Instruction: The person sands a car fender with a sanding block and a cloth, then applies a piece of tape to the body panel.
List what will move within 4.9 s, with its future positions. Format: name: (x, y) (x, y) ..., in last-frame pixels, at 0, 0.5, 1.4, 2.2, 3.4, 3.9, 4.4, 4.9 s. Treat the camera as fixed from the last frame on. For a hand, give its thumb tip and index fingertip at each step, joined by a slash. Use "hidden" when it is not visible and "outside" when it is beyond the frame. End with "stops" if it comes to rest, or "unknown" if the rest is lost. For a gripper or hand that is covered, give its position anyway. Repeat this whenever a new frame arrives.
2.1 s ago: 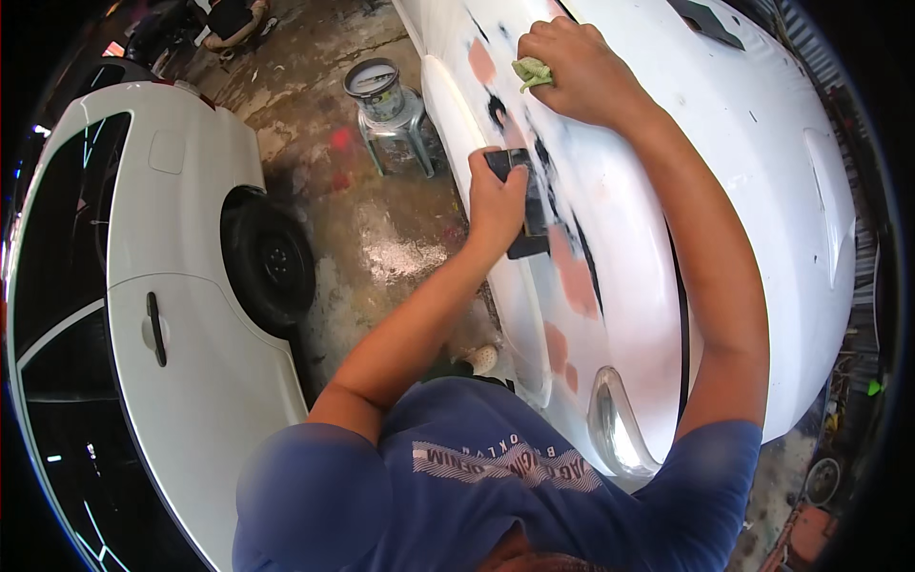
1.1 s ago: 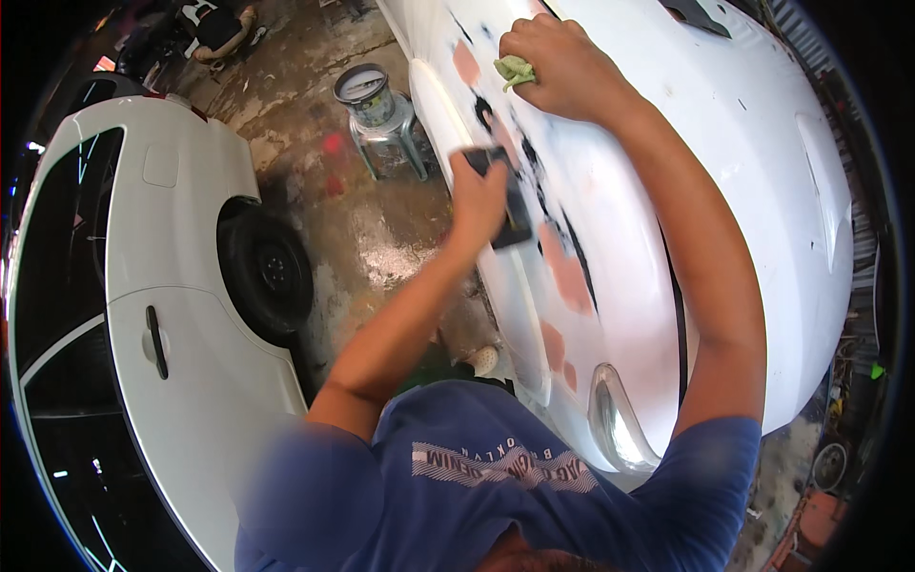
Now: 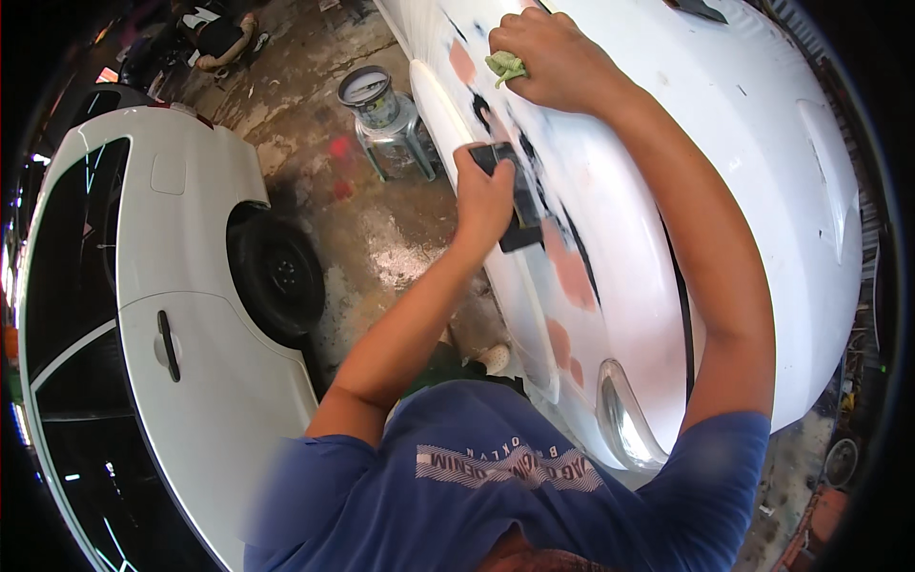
black sanding block: (512, 197) (482, 155) (348, 217) (294, 156) (430, 190) (386, 201) (406, 226) (422, 271)
light green cloth: (505, 66) (495, 62) (437, 95) (305, 138) (381, 151) (400, 165) (405, 201) (410, 241)
dark sandpaper sheet: hidden hidden (352, 214) (295, 152) (408, 139) (396, 196) (402, 223) (452, 236)
left hand: (505, 161)/(480, 150) (474, 121)/(454, 117) (341, 200)/(359, 181) (284, 144)/(296, 134) (391, 122)/(405, 139) (386, 166)/(409, 172) (378, 209)/(392, 212) (427, 225)/(416, 233)
right hand: (516, 69)/(515, 60) (506, 72)/(504, 63) (429, 104)/(426, 81) (293, 183)/(318, 149) (405, 209)/(431, 199) (366, 220)/(383, 218) (388, 245)/(396, 242) (393, 289)/(432, 292)

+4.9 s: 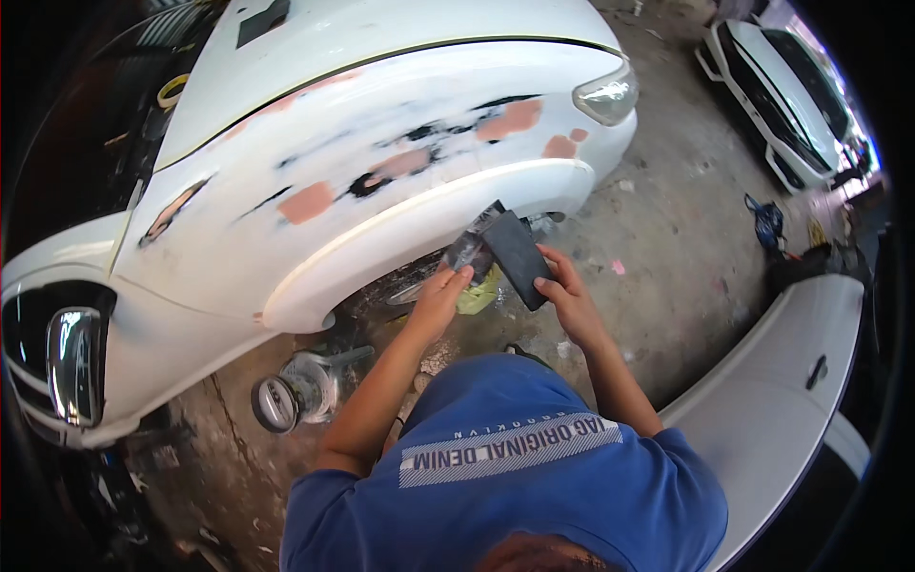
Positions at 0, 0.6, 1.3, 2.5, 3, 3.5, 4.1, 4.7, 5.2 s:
black sanding block: (518, 259) (542, 274) (516, 274) (430, 185) (425, 174) (423, 168) (398, 190) (405, 191) (372, 210)
light green cloth: (479, 290) (514, 305) hidden (363, 131) (377, 85) (397, 106) (408, 122) stops
dark sandpaper sheet: (475, 246) (527, 244) (514, 243) hidden hidden hidden hidden hidden hidden
left hand: (465, 270)/(469, 287) (521, 282)/(521, 282) (501, 275)/(502, 272) (358, 170)/(385, 138) (344, 117)/(370, 110) (371, 131)/(377, 129) (383, 132)/(388, 129) (380, 125)/(393, 124) (385, 128)/(398, 127)
right hand: (539, 283)/(535, 250) (564, 291)/(553, 261) (535, 240)/(520, 229) (428, 212)/(427, 171) (409, 189)/(435, 161) (412, 176)/(444, 159) (401, 176)/(427, 171) (411, 174)/(437, 172) (375, 192)/(401, 188)

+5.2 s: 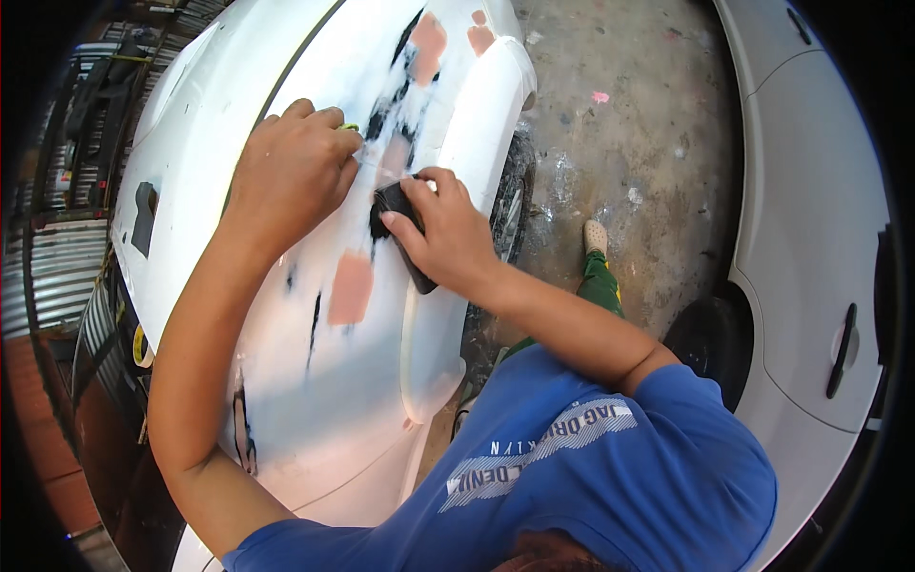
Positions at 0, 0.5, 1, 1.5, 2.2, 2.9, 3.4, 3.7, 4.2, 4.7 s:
black sanding block: (407, 236) (422, 187) (419, 202) (408, 237) (386, 214) (387, 193) (391, 192) (410, 204) (417, 193) (400, 229)
left hand: (338, 156)/(347, 142) (336, 146)/(342, 135) (335, 152)/(340, 140) (334, 151)/(343, 138) (337, 152)/(345, 140) (339, 147)/(349, 135) (342, 144)/(350, 133) (344, 141)/(353, 130) stops
right hand: (393, 218)/(409, 192) (409, 165)/(429, 144) (406, 182)/(423, 159) (394, 220)/(409, 192) (395, 232)/(385, 191) (396, 214)/(387, 177) (391, 207)/(392, 166) (395, 187)/(404, 157) (404, 170)/(417, 145) (388, 210)/(397, 179)

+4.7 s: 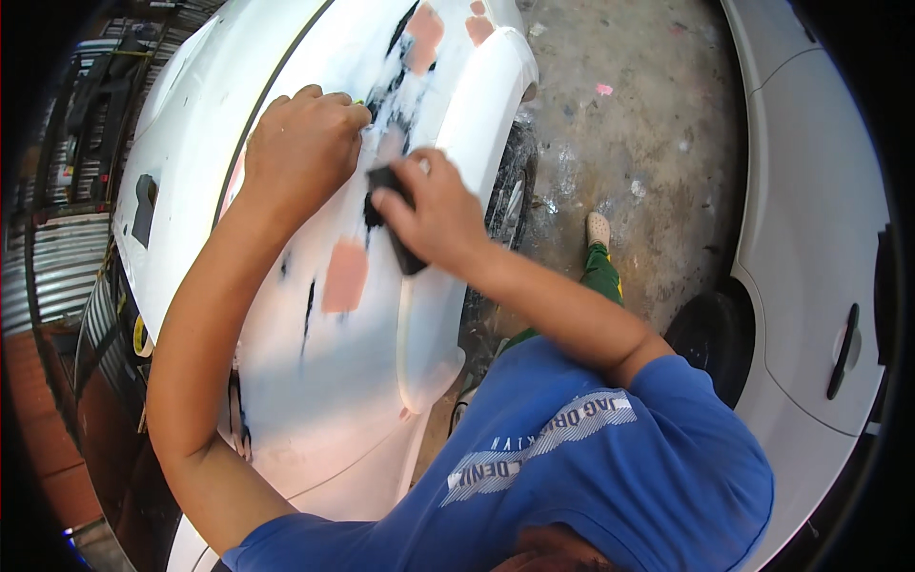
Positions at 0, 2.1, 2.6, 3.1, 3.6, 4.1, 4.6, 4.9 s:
black sanding block: (396, 219) (597, 47) outside (505, 32) (543, 73) (409, 97) (339, 142) (343, 141)
light green cloth: hidden (493, 137) (541, 41) (504, 57) (576, 88) (627, 183) (661, 246) (665, 250)
left hand: (345, 128)/(351, 123) (494, 128)/(426, 160) (529, 37)/(501, 29) (478, 67)/(454, 93) (552, 80)/(536, 101) (599, 183)/(593, 201) (645, 260)/(645, 265) (651, 253)/(655, 257)
right hand: (383, 200)/(393, 169) (586, 43)/(565, 24) outside (481, 22)/(461, 46) (519, 77)/(517, 101) (438, 111)/(418, 134) (373, 139)/(378, 171) (373, 134)/(378, 161)

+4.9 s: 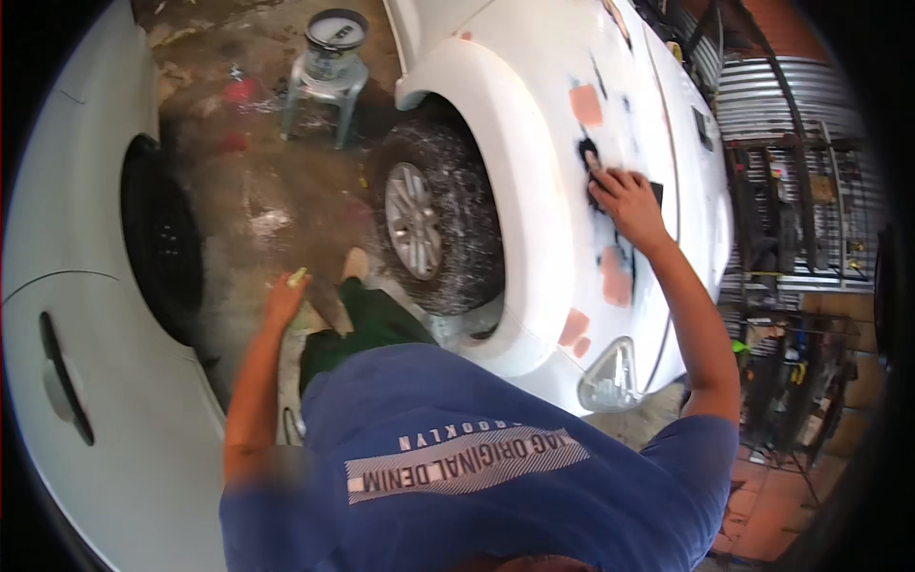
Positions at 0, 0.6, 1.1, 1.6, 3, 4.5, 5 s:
black sanding block: (629, 193) (633, 210) (645, 212) (628, 169) (632, 175) (621, 175) (623, 191)
light green cloth: (299, 293) (286, 308) (284, 344) (284, 359) (278, 366) (277, 379) (284, 386)
left hand: (314, 277)/(301, 281) (296, 306)/(282, 306) (288, 323)/(276, 326) (285, 336)/(277, 343) (275, 339)/(266, 345) (274, 354)/(264, 359) (280, 359)/(272, 364)
right hand: (614, 206)/(602, 191) (618, 212)/(606, 193) (628, 215)/(615, 199) (615, 186)/(600, 170) (619, 196)/(601, 180) (618, 187)/(617, 168) (625, 201)/(615, 180)

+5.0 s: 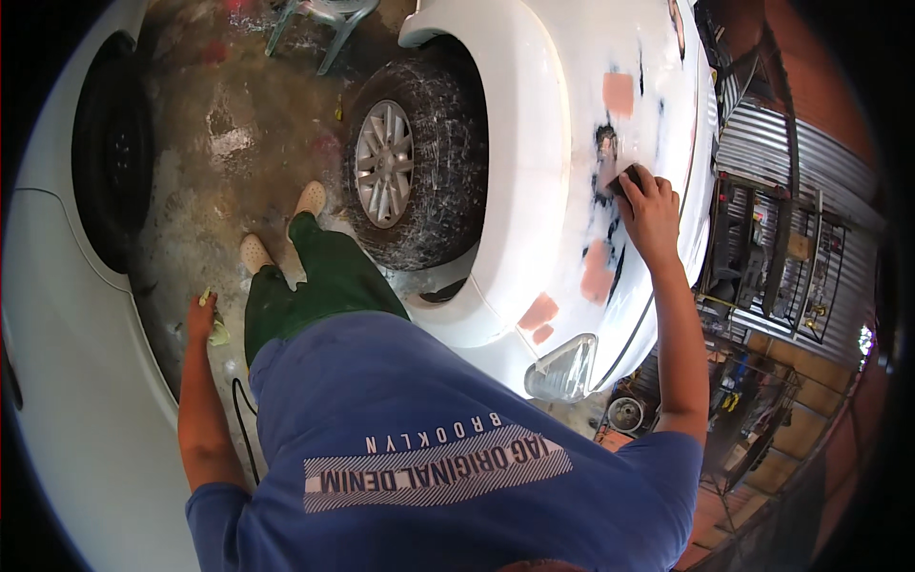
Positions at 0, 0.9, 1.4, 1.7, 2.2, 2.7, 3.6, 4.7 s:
black sanding block: (629, 184) (612, 202) (609, 163) (618, 171) (612, 182) (609, 198) (613, 351) (611, 353)
light green cloth: (216, 325) (212, 323) (211, 319) (213, 324) (209, 317) (202, 308) (608, 93) (550, 195)
left hand: (215, 294)/(206, 298) (212, 291)/(203, 294) (212, 287)/(201, 291) (213, 292)/(203, 295) (209, 283)/(200, 286) (201, 275)/(192, 275) (607, 103)/(611, 68) (583, 185)/(604, 133)
right hand: (627, 195)/(625, 171) (606, 213)/(605, 187) (607, 189)/(605, 164) (617, 189)/(616, 163) (611, 186)/(617, 166) (605, 203)/(611, 185) (637, 346)/(644, 332) (625, 352)/(638, 333)

